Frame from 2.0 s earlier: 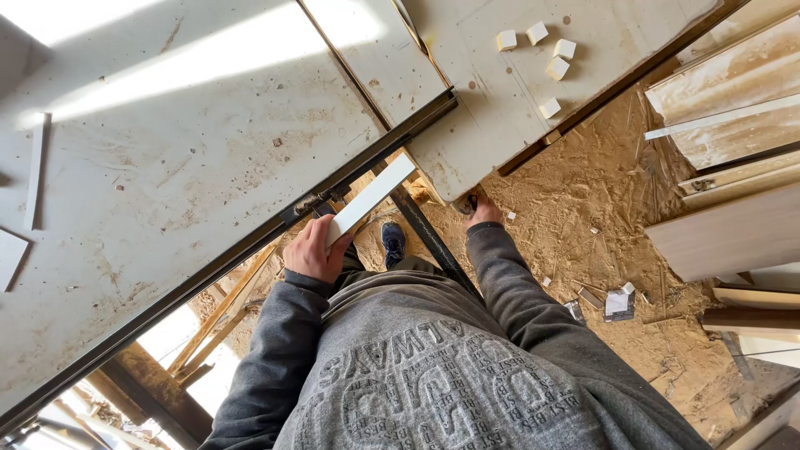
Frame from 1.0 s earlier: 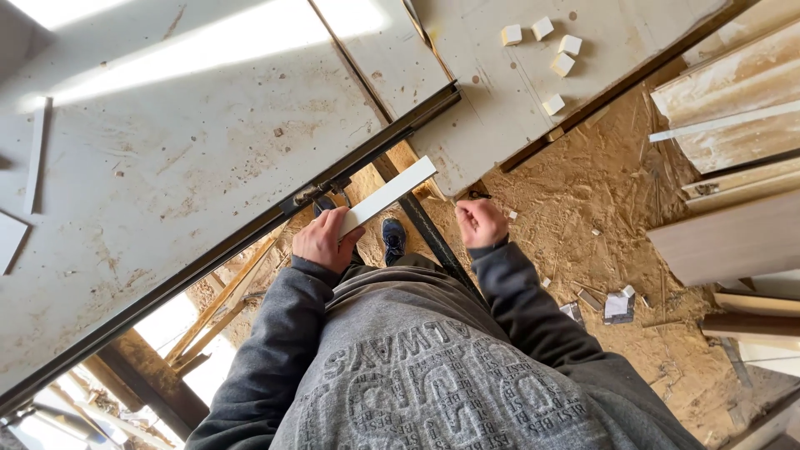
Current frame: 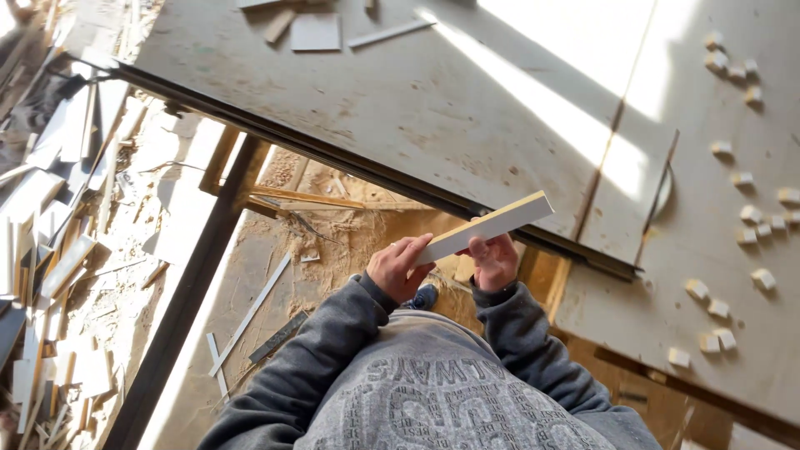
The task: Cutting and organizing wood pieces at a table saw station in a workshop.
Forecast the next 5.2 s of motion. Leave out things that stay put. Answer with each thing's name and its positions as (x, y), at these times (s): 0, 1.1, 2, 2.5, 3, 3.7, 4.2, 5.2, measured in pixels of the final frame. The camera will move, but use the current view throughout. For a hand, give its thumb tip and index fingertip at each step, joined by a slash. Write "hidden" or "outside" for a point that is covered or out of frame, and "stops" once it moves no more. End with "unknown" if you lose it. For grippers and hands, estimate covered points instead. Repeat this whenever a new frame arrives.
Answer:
short white-faced wood strip: (482, 229) (336, 122) (423, 2) stops
short white-faced wood strip: hidden (206, 12) (206, 12) (206, 12) (202, 6) (471, 16) outside (520, 28)
short white-faced wood strip: hidden (180, 16) (180, 16) (180, 16) (180, 16) (180, 16) (180, 16) (222, 66)
left hand: (433, 267)/(432, 236) (276, 258)/(274, 243) (299, 214)/(296, 203) (285, 240)/(283, 229) (262, 259)/(258, 250) (284, 245)/(281, 234) (282, 248)/(278, 236) (254, 231)/(251, 221)
right hand: (478, 241)/(476, 222) (334, 163)/(348, 129) (411, 83)/(410, 70) (252, 68)/(260, 31) (255, 34)/(286, 9) (477, 75)/(507, 56) (411, 48)/(417, 31) (266, 132)/(278, 93)

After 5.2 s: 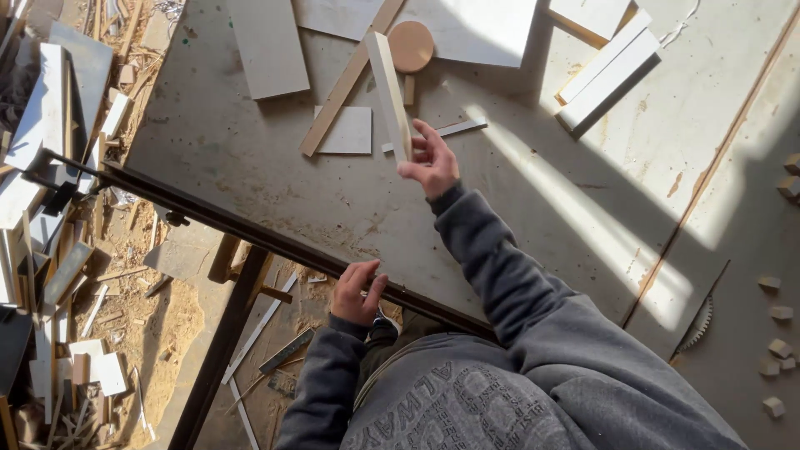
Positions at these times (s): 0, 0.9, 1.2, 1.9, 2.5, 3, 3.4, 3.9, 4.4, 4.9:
short white-faced wood strip: (604, 56) (604, 56) outside (552, 128) (207, 209) (168, 136) (152, 117) (149, 136) (220, 78) (220, 78)
short white-faced wood strip: (610, 79) (610, 79) (647, 42) (520, 158) (265, 206) (221, 162) (192, 140) (180, 149) (242, 89) (242, 89)
short white-faced wood strip: (390, 98) (659, 43) (688, 32) (559, 153) (278, 200) (229, 153) (203, 144) (196, 152) hidden hidden
wide white board: (268, 48) outside (314, 1) (261, 46) (261, 46) (261, 46) (261, 46) (261, 46) (261, 46) (250, 30)
left hand: (383, 276)/(377, 262) (393, 43)/(378, 27) (408, 37)/(358, 1) (540, 171)/(529, 159) (258, 226)/(255, 211) (197, 150)/(186, 148) (147, 151)/(138, 139) (125, 164)/(130, 145) (250, 74)/(193, 33) (271, 77)/(214, 13)
right hand: (404, 167)/(417, 122) (633, 55)/(654, 48) (618, 31)/(672, 35) (506, 195)/(553, 158) (265, 279)/(269, 211) (224, 220)/(207, 174) (183, 228)/(172, 179) (176, 218)/(183, 165) (274, 247)/(276, 214) (367, 240)/(373, 212)

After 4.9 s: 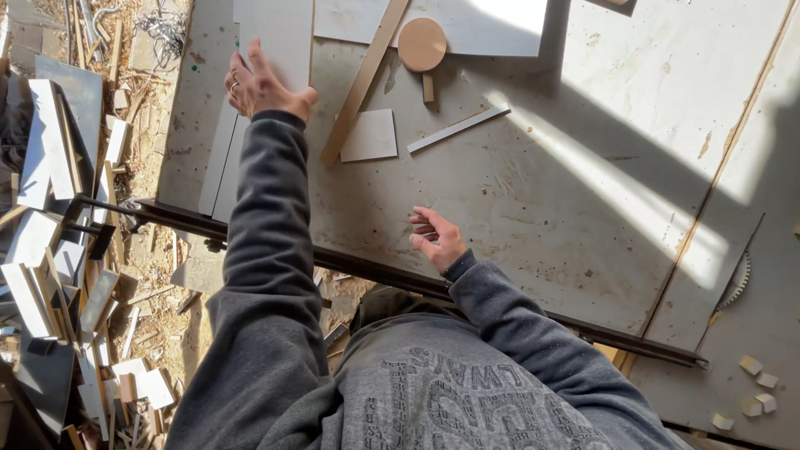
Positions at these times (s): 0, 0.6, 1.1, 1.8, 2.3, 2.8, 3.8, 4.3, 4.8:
wide white board: (275, 53) (238, 166) (247, 166) (247, 166) (247, 166) (247, 166) hidden hidden hidden
long wide white board: outside outside outside outside (602, 71) (463, 177) (272, 181) (447, 191) (447, 191)
large thin white sheet: (431, 24) (431, 24) (398, 24) (495, 26) stops
thin narrow white strip: (459, 129) (459, 129) (459, 129) (459, 129) (459, 129) (459, 129) (459, 129) (459, 129) (505, 162)
left hand: (305, 94)/(248, 44) (273, 202)/(229, 155) (409, 243)/(404, 223) (418, 245)/(412, 232) (468, 246)/(463, 231) (442, 224)/(427, 201) (278, 189)/(212, 161) (433, 212)/(419, 192) (478, 221)/(470, 200)
right hand: (414, 237)/(416, 209) (437, 210)/(439, 188) (532, 55)/(544, 54) (576, 3)/outside (583, 121)/(633, 100) (449, 268)/(485, 215) (447, 278)/(462, 240) (511, 242)/(518, 217) (534, 166)/(530, 159)

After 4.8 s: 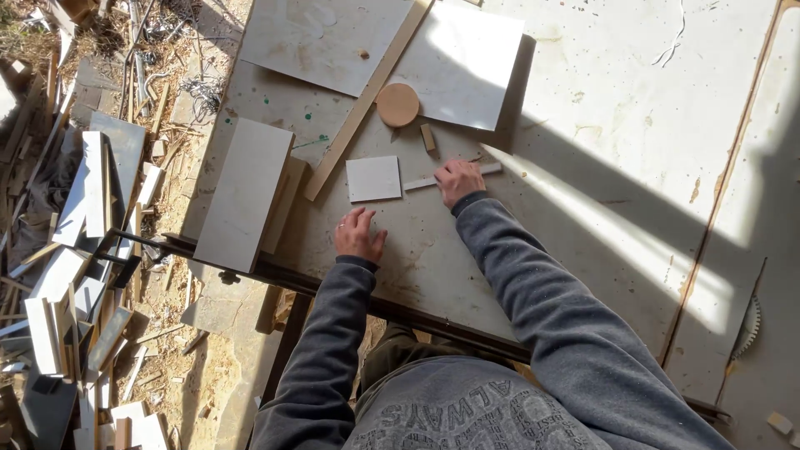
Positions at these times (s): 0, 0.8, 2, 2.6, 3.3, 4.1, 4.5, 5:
large thin white sheet: (381, 53) (422, 53) (562, 159) (581, 129) hidden hidden hidden (276, 14)
round wooden disc: (398, 105) (398, 105) (417, 157) (399, 187) (389, 208) (408, 228) (417, 249) (416, 229)
long brown wood strip: (372, 90) (372, 90) (372, 90) (372, 90) (372, 90) (361, 167) (221, 316) (506, 331)
thin narrow white strip: (451, 176) (437, 238) stops
left hand: (384, 232)/(373, 211) (395, 239)/(381, 219) (424, 163)/(419, 158) (406, 211)/(390, 204) (366, 303)/(361, 294) (337, 241)/(324, 228) (256, 352)/(241, 327) (366, 314)/(363, 293)
right hand: (441, 178)/(437, 171) (491, 105)/(526, 80) (642, 273)/(646, 273) (622, 237)/(625, 238) (493, 67)/(509, 43) (409, 246)/(411, 221) (415, 268)/(423, 237) (446, 332)/(456, 314)

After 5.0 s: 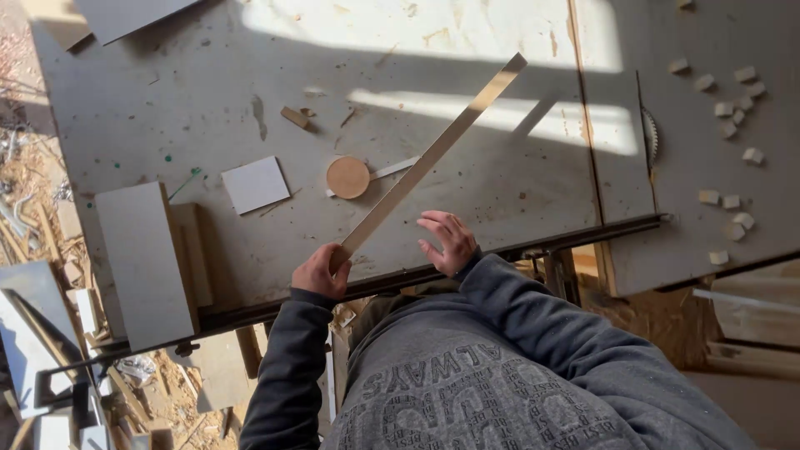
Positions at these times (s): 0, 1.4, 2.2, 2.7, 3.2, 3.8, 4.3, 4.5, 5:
long brown wood strip: (428, 162) (604, 231) (655, 246) (588, 232) (558, 240) (561, 247) stops
left hand: (348, 262)/(338, 247) (479, 277)/(469, 257) (508, 272)/(502, 252) (465, 254)/(458, 237) (457, 250)/(455, 243) (435, 254)/(428, 255) (444, 251)/(425, 261) (442, 249)/(423, 263) (467, 248)/(453, 257)
right hand: (422, 243)/(422, 222) (577, 309)/(601, 304) (587, 311)/(600, 312) (523, 239)/(532, 221) (520, 239)/(520, 231) (518, 246)/(522, 246) (535, 242)/(543, 247) stops

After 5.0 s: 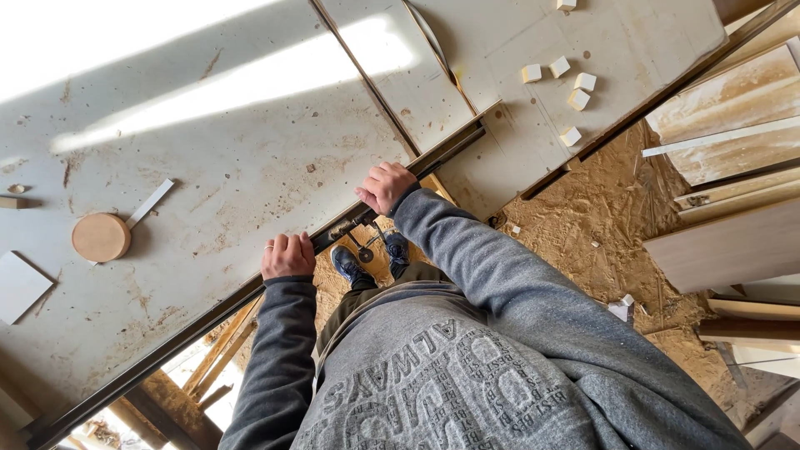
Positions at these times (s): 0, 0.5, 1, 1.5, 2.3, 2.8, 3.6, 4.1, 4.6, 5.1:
long brown wood strip: (372, 194) (373, 191) (365, 189) (365, 192) (348, 164) (333, 153) (352, 178) (367, 183) (362, 179) (332, 141)
sliding saw table with black fence: (181, 162) (181, 162) (181, 162) (183, 155) (162, 129) (149, 114) (170, 141) (185, 153) (180, 142) (140, 108)
left hand: (303, 233)/(297, 247) (303, 233)/(297, 238) (291, 227)/(283, 233) (313, 244)/(288, 235) (272, 211)/(270, 214) (261, 197)/(259, 198) (284, 221)/(281, 219) (300, 229)/(296, 227) (290, 219)/(290, 218) (264, 181)/(264, 182)
right hand: (356, 191)/(374, 191) (367, 193)/(375, 190) (361, 182)/(369, 179) (366, 183)/(375, 184) (363, 155)/(363, 155) (355, 136)/(355, 137) (376, 160)/(374, 161) (379, 178)/(377, 175) (378, 167)/(376, 165) (355, 124)/(353, 125)

